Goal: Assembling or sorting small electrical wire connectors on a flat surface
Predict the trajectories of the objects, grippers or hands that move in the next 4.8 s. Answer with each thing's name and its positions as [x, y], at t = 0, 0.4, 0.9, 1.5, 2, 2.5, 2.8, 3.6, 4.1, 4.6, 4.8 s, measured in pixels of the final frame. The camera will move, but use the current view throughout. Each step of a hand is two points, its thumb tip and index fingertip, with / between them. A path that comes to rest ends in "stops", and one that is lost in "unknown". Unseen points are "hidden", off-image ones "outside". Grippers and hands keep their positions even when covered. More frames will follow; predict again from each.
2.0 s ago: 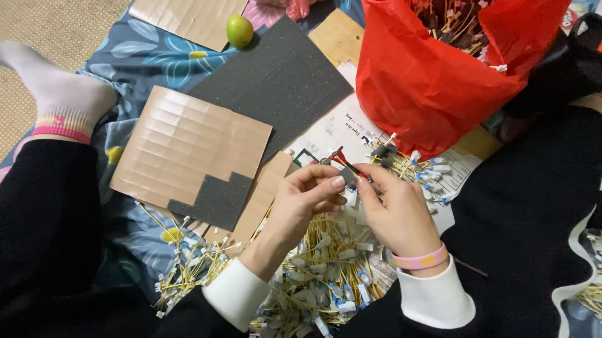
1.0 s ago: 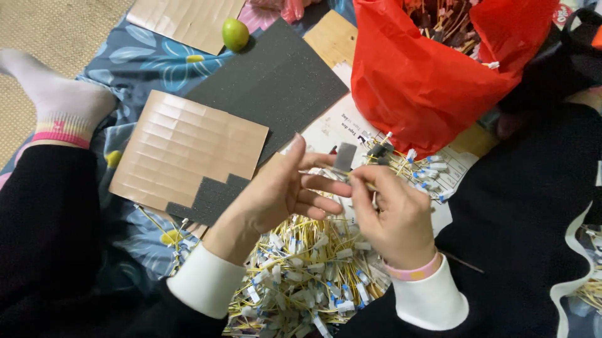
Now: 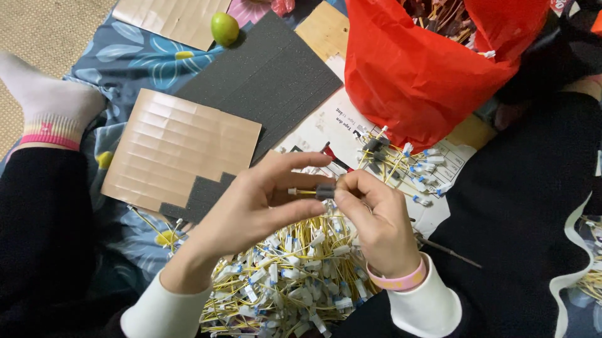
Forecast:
yellow wire with white connectors: [329, 192] [355, 191] [386, 190] hidden hidden hidden hidden hidden hidden hidden hidden
gray foam strip: [325, 192] [351, 194] [382, 197] hidden hidden hidden hidden hidden hidden hidden hidden
yellow wire with white connectors: hidden hidden hidden [342, 149] [333, 162] [334, 163] [336, 164] [337, 166] [343, 167] [359, 168] [344, 175]
gray foam strip: [207, 185] [207, 185] [207, 185] [207, 185] [207, 185] [202, 191] [202, 198] [330, 174] [338, 166] [335, 164] [333, 156]
left hand: [321, 211]/[328, 160] [335, 221]/[340, 201] [309, 219]/[304, 210] [296, 163]/[291, 136] [201, 205]/[190, 170] [209, 199]/[195, 189] [214, 199]/[190, 204] [326, 180]/[324, 176] [334, 166]/[330, 169] [318, 179]/[327, 211] [288, 134]/[325, 161]
right hand: [342, 197]/[334, 204] [347, 210]/[324, 211] [403, 158]/[409, 135] [353, 158]/[344, 141] [340, 170]/[332, 158] [339, 174]/[334, 159] [342, 175]/[336, 158] [346, 177]/[337, 161] [345, 177]/[341, 154] [353, 167]/[348, 165] [344, 176]/[341, 175]

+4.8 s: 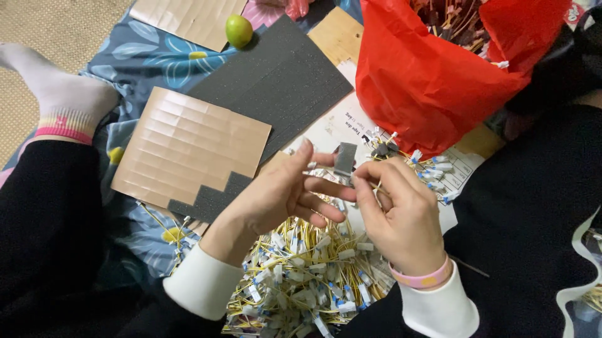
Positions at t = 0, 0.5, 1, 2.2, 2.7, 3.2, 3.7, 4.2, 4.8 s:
yellow wire with white connectors: [356, 177] [335, 187] [334, 193] [386, 192] hidden hidden hidden hidden hidden
gray foam strip: [345, 159] [325, 185] [328, 192] [382, 201] hidden hidden hidden hidden hidden
yellow wire with white connectors: hidden hidden hidden hidden [314, 236] [325, 208] [344, 154] [339, 169] [335, 166]
gray foam strip: [212, 194] [212, 194] [212, 194] [212, 194] [212, 194] [212, 194] [212, 194] [212, 194] [193, 210]
left hand: [302, 136]/[335, 164] [329, 195]/[337, 168] [328, 214]/[337, 164] [305, 254]/[309, 253] [304, 253]/[306, 253] [307, 220]/[316, 207] [289, 186]/[301, 173] [200, 217]/[189, 183] [208, 211]/[190, 208]
right hand: [356, 179]/[353, 178] [344, 193]/[340, 186] [345, 197]/[339, 201] [267, 236]/[278, 202] [330, 236]/[322, 221] [339, 218]/[333, 204] [351, 161]/[345, 150] [349, 181]/[345, 167] [337, 180]/[337, 165]

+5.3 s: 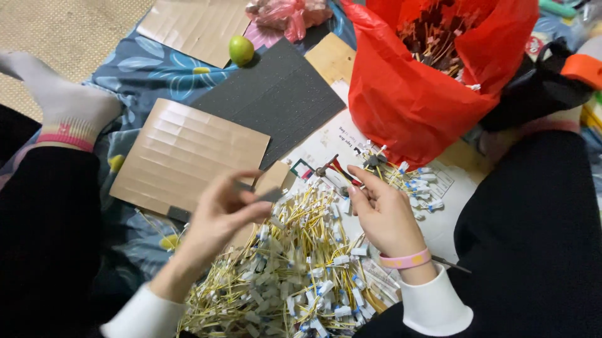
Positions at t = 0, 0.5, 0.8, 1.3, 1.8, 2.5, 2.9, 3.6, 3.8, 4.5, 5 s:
yellow wire with white connectors: [350, 178] [353, 178] [352, 179] [352, 178] [348, 181] [368, 188] [363, 204] [362, 205] [357, 210] [361, 218] hidden
gray foam strip: [269, 196] [350, 181] [350, 181] [351, 179] [357, 176] [371, 185] [373, 193] [379, 201] [379, 204] [387, 216] hidden
left hand: [275, 208]/[262, 171] [342, 184]/[338, 186] [339, 183]/[335, 186] [339, 183]/[334, 185] [335, 184]/[335, 188] [325, 183]/[344, 216] [333, 174]/[348, 189] [343, 208]/[353, 185] [329, 172]/[350, 178] [351, 225]/[364, 210] [283, 221]/[283, 208]
right hand: [352, 193]/[346, 170] [356, 192]/[346, 175] [357, 193]/[347, 175] [358, 192]/[347, 175] [351, 200]/[347, 178] [370, 191]/[366, 184] [368, 212]/[364, 202] [368, 220]/[367, 208] [368, 220]/[367, 211] [365, 230]/[356, 225] [371, 208]/[362, 202]

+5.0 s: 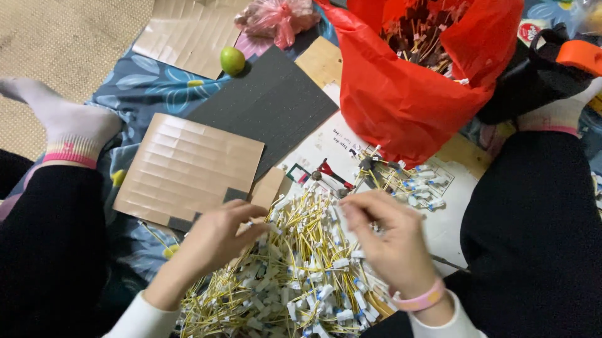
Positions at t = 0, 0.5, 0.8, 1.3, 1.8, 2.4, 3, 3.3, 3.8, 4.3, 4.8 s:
yellow wire with white connectors: hidden [321, 258] [328, 180] [329, 176] [327, 182] [331, 182] [331, 179] [333, 181] [343, 187] [339, 185] [331, 198]
gray foam strip: [180, 224] [180, 224] [180, 224] [180, 224] [180, 224] [163, 235] [311, 186] [324, 184] [330, 179] [325, 174] [318, 195]
left hand: [266, 228]/[266, 215] [307, 294]/[316, 284] [281, 274]/[290, 255] [194, 230]/[198, 218] [171, 236]/[163, 208] [193, 236]/[167, 235] [316, 194]/[312, 194] [325, 190]/[319, 193] [334, 180]/[322, 192] [291, 150]/[329, 178] [321, 208]/[320, 175]
right hand: [346, 212]/[337, 207] [307, 229]/[297, 234] [332, 187]/[329, 176] [333, 182]/[330, 172] [331, 193]/[332, 181] [334, 194]/[331, 178] [336, 191]/[328, 178] [340, 192]/[329, 180] [342, 198]/[334, 172] [347, 191]/[340, 188] [335, 205]/[332, 199]

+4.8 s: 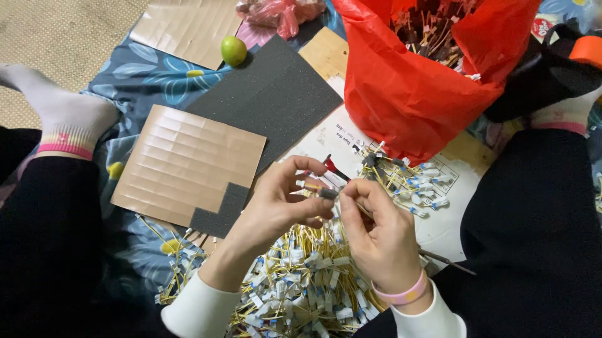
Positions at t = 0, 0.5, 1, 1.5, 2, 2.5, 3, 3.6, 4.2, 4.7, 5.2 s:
yellow wire with white connectors: [338, 195] [333, 206] [337, 212] [337, 220] [318, 219] [339, 209] [359, 199] hidden hidden hidden hidden
gray foam strip: [327, 193] [327, 203] [327, 211] [319, 216] [314, 217] [334, 205] [351, 196] hidden hidden hidden hidden
yellow wire with white connectors: hidden hidden hidden hidden hidden hidden hidden [329, 233] [341, 158] [327, 165] [332, 174]
left hand: [327, 206]/[326, 170] [308, 189]/[327, 176] [324, 218]/[330, 186] [317, 206]/[329, 187] [312, 229]/[321, 194] [314, 243]/[328, 220] [313, 219]/[317, 205] [349, 288]/[362, 275] [362, 281]/[366, 251] [252, 201]/[264, 186] [199, 228]/[201, 199]
right hand: [342, 203]/[339, 196] [339, 212]/[339, 212] [332, 222]/[330, 221] [331, 226]/[323, 221] [335, 231]/[323, 222] [344, 245]/[329, 237] [369, 209]/[362, 204] [335, 235]/[328, 257] [348, 167]/[340, 154] [334, 172]/[325, 167] [338, 187]/[328, 168]

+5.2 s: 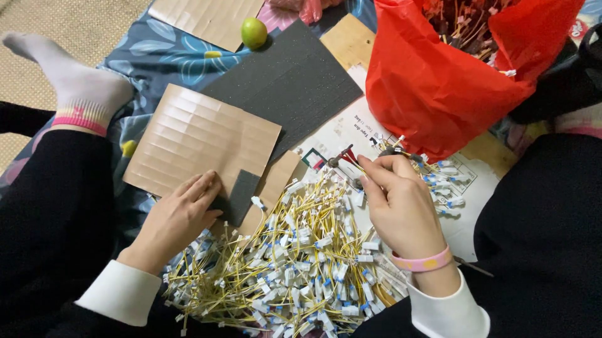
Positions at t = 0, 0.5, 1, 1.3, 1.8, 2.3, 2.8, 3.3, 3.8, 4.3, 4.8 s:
yellow wire with white connectors: [358, 167] [363, 163] [364, 166] [362, 167] [370, 174] [393, 172] [371, 188] [355, 189] [360, 196] [371, 195] hidden
gray foam strip: [220, 204] [216, 208] [278, 180] [359, 178] [367, 170] [367, 167] [360, 184] [354, 188] [359, 190] hidden hidden
left hand: [217, 213]/[220, 184] [222, 213]/[206, 204] [282, 193]/[270, 171] [354, 183]/[354, 180] [360, 171]/[356, 176] [340, 168]/[356, 208] [357, 200]/[364, 164] [341, 199]/[349, 195] [323, 157]/[347, 156] [348, 208]/[369, 196] [309, 241]/[314, 219]
right hand: [364, 181]/[355, 162] [367, 174]/[363, 149] [370, 181]/[363, 160] [373, 182]/[362, 167] [375, 183]/[363, 165] [385, 168]/[381, 163] [371, 191]/[368, 185] [364, 193]/[364, 186] [363, 202]/[360, 199] [378, 203]/[369, 204] [339, 220]/[325, 201]

